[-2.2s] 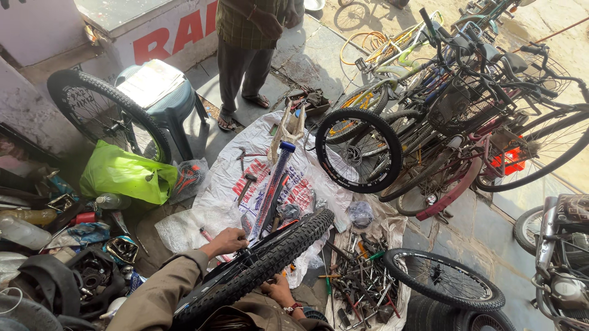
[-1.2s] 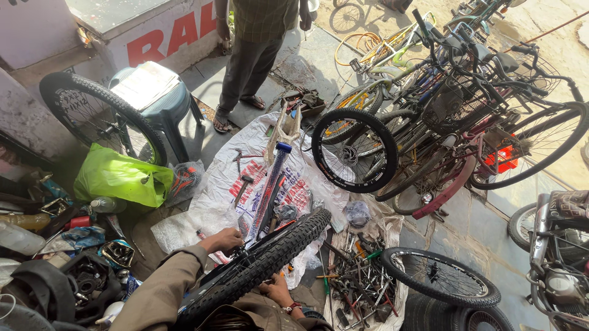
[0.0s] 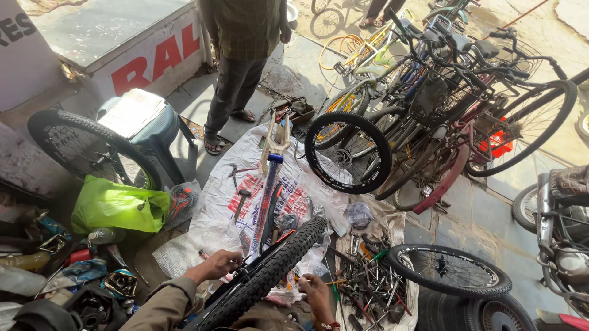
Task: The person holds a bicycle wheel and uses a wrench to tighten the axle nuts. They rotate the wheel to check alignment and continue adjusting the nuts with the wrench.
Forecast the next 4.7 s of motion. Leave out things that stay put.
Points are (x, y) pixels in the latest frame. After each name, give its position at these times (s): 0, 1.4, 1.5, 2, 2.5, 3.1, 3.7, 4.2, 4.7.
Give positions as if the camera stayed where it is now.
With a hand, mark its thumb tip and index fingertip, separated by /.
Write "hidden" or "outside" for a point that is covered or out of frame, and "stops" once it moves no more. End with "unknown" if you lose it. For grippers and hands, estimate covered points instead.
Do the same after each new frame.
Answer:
black knobby-tyred bicycle wheel: (255, 275) (249, 296) (244, 295) (251, 292) (249, 290) (248, 302) (259, 289) (263, 277) (257, 279)
left hand: (239, 264)/(242, 263) (247, 256)/(240, 262) (243, 266)/(245, 267) (248, 271)/(247, 267) (246, 266)/(248, 261) (252, 264)/(249, 265) (248, 264)/(245, 270) (252, 262)/(247, 265) (247, 263)/(245, 269)
right hand: (300, 278)/(301, 275) (430, 181)/(429, 164) (429, 219)/(467, 195) (303, 255)/(336, 230) (236, 293)/(224, 249) (234, 278)/(236, 244) (272, 258)/(275, 232) (331, 263)/(336, 254) (426, 148)/(499, 124)

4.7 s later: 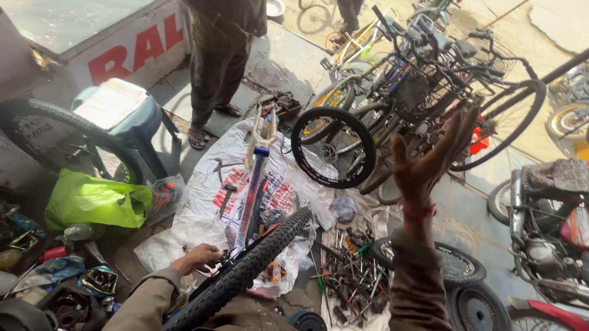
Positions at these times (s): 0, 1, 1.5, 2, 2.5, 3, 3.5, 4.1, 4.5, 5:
black knobby-tyred bicycle wheel: (239, 267) (241, 275) (239, 273) (238, 274) (241, 271) (243, 265) (241, 268) (248, 258) (249, 263) (245, 269)
right hand: (395, 135)/(458, 112) (254, 287)/(263, 284) (243, 282)/(246, 284) (240, 279)/(239, 284) (240, 278)/(241, 290) (238, 276)/(242, 287) (237, 279)/(240, 286) stops

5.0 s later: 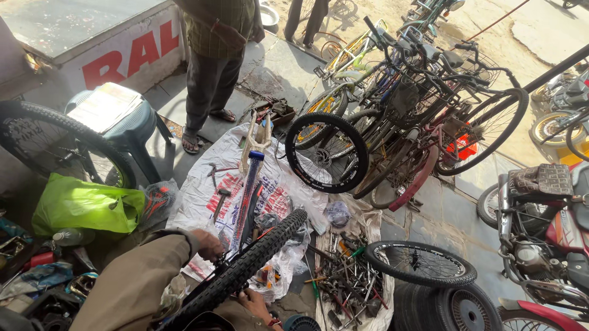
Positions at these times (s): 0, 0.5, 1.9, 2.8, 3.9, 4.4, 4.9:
black knobby-tyred bicycle wheel: (237, 270) (234, 271) (252, 272) (258, 268) (250, 261) stops
left hand: (219, 264)/(216, 260) (218, 262)/(217, 260) (239, 305)/(234, 252) (266, 274)/(257, 241) (271, 241)/(263, 218) unknown
right hand: (228, 282)/(230, 288) (227, 283)/(227, 291) (253, 299)/(251, 302) (305, 330)/(307, 329) (356, 280)/(355, 284) (343, 263)/(342, 265) (342, 267)/(342, 267)

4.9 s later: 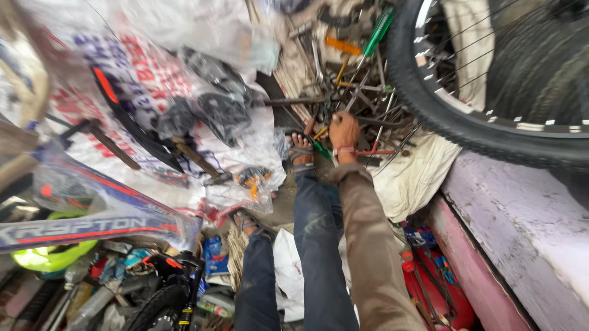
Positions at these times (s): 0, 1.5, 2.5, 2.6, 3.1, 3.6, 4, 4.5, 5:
black knobby-tyred bicycle wheel: (161, 313) outside outside outside outside outside outside outside outside
left hand: (233, 319)/(207, 302) outside outside outside outside outside outside outside outside
right hand: (334, 112)/(337, 105) outside outside outside outside outside outside outside outside

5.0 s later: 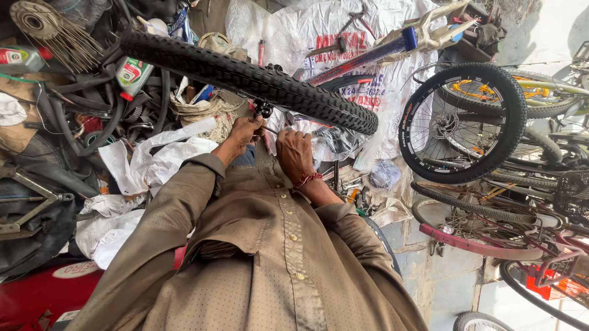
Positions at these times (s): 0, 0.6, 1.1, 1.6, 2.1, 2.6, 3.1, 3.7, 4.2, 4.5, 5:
black knobby-tyred bicycle wheel: (252, 84) (252, 87) (249, 94) (253, 86) (251, 91) (247, 97) (246, 95) (249, 109) (240, 122) (233, 118) (233, 108)
left hand: (266, 111)/(269, 122) (269, 112)/(268, 123) (267, 116)/(256, 119) (266, 115)/(264, 127) (266, 113)/(266, 118) (264, 123)/(256, 112) (263, 117)/(263, 124) (259, 132)/(259, 118) (261, 128)/(249, 127) (259, 125)/(245, 123) (251, 136)/(249, 124)
right hand: (284, 141)/(288, 139) (288, 138)/(289, 135) (269, 120)/(270, 114) (288, 140)/(288, 126) (289, 138)/(290, 128) (278, 127)/(278, 125) (290, 146)/(291, 140) (289, 162)/(296, 170) (277, 115)/(283, 116) (272, 106)/(273, 102) (279, 156)/(278, 152)

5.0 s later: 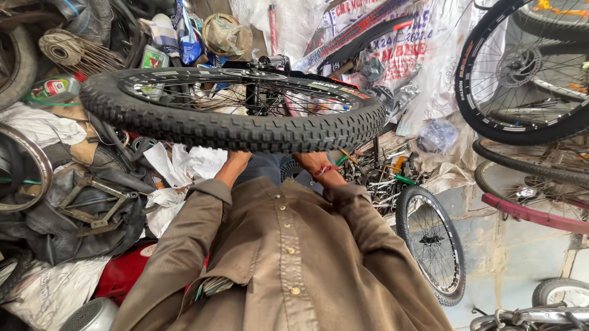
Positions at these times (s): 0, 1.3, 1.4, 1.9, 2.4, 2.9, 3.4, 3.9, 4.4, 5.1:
black knobby-tyred bicycle wheel: (236, 108) (237, 137) (238, 140) (242, 158) (244, 139) (242, 124) (241, 120) (243, 128) (243, 146) (244, 144)
silver wrench: hidden (287, 142) (284, 142) (284, 142) (281, 132) (283, 139) (286, 145) (288, 150) (290, 152) (286, 147)
left hand: (261, 132)/(258, 119) (266, 135)/(262, 130) (266, 137)/(262, 132) (264, 146)/(262, 144) (268, 135)/(260, 136) (262, 131)/(264, 132) (262, 129)/(264, 129) (266, 129)/(268, 128) (266, 142)/(266, 139) (267, 140)/(268, 138)
right hand: (293, 150)/(294, 144) (294, 141)/(303, 139) (295, 139)/(306, 141) (292, 131)/(298, 134) (285, 123)/(288, 118) (316, 188)/(317, 184) (309, 174)/(309, 162) (307, 193)/(309, 185) (304, 153)/(313, 157) (302, 146)/(309, 151)

